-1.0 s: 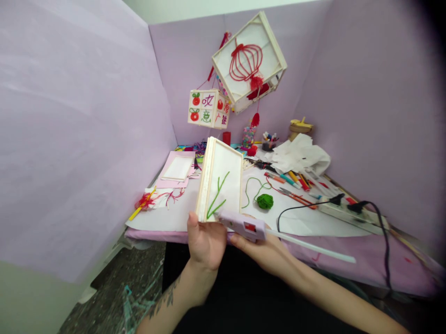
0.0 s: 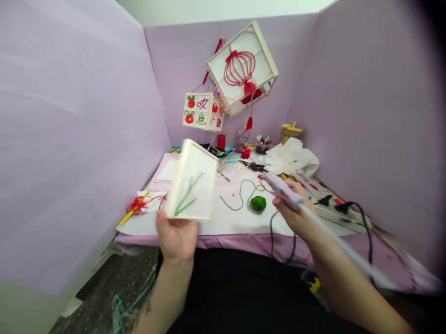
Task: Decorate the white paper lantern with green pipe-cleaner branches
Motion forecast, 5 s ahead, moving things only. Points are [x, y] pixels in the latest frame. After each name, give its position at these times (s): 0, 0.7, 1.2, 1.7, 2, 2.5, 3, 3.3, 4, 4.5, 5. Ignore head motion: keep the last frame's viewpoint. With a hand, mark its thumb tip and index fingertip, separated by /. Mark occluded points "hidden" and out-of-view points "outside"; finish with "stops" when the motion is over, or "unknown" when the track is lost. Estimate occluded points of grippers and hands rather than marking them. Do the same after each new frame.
lilac hot glue gun: [282, 190] hidden hidden hidden hidden [267, 203] stops
short green yarn piece: hidden hidden hidden hidden hidden [225, 192] [194, 219] [194, 219] stops
left hand: [160, 208]/[174, 191] [154, 208]/[163, 195] [153, 210]/[164, 195] [160, 209]/[171, 194] [161, 208]/[172, 194] [162, 211]/[176, 194] [163, 219]/[182, 191] [165, 219]/[180, 192] [163, 219]/[178, 191] [164, 220]/[180, 195] [165, 221]/[182, 193]
right hand: [271, 199]/[272, 187] [241, 191]/[238, 193] [237, 194]/[234, 197] [237, 193]/[234, 194] [235, 195]/[233, 197] [224, 197]/[225, 201] [200, 218]/[200, 224] [199, 218]/[199, 223] [203, 222]/[199, 227] [201, 221]/[194, 228] [202, 219]/[198, 228]

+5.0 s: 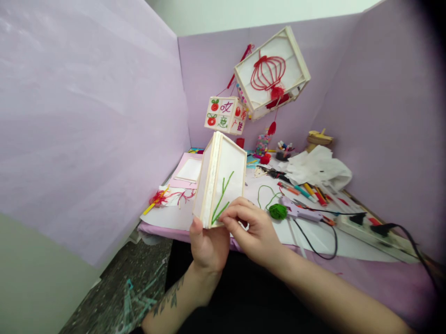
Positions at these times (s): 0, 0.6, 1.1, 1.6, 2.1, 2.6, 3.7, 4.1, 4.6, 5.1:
lilac hot glue gun: [295, 209] [295, 209] [295, 209] [295, 209] [295, 209] [295, 209] [295, 203] [293, 205] [336, 175] [343, 184]
green yarn ball: [278, 212] [278, 212] [278, 212] [278, 212] [278, 212] [278, 212] [292, 207] [287, 211] [280, 213] [236, 195]
short green yarn piece: [219, 219] [220, 218] [220, 219] [213, 216] [207, 213] [217, 196] [214, 195] [214, 195] [214, 195] hidden
left hand: [192, 214]/[207, 190] [193, 213]/[208, 191] [194, 213]/[208, 192] [188, 208]/[205, 191] [192, 206]/[200, 191] [203, 199]/[209, 195] [277, 218]/[284, 207] [277, 220]/[280, 214] [275, 222]/[280, 214] [232, 204]/[222, 197]
right hand: [225, 217]/[222, 225] [229, 213]/[224, 221] [229, 211]/[226, 220] [260, 203]/[258, 208] [264, 175]/[266, 166] [235, 154]/[234, 154] [308, 214]/[298, 204] [301, 214]/[293, 203] [330, 187]/[323, 186] [335, 200]/[335, 183]

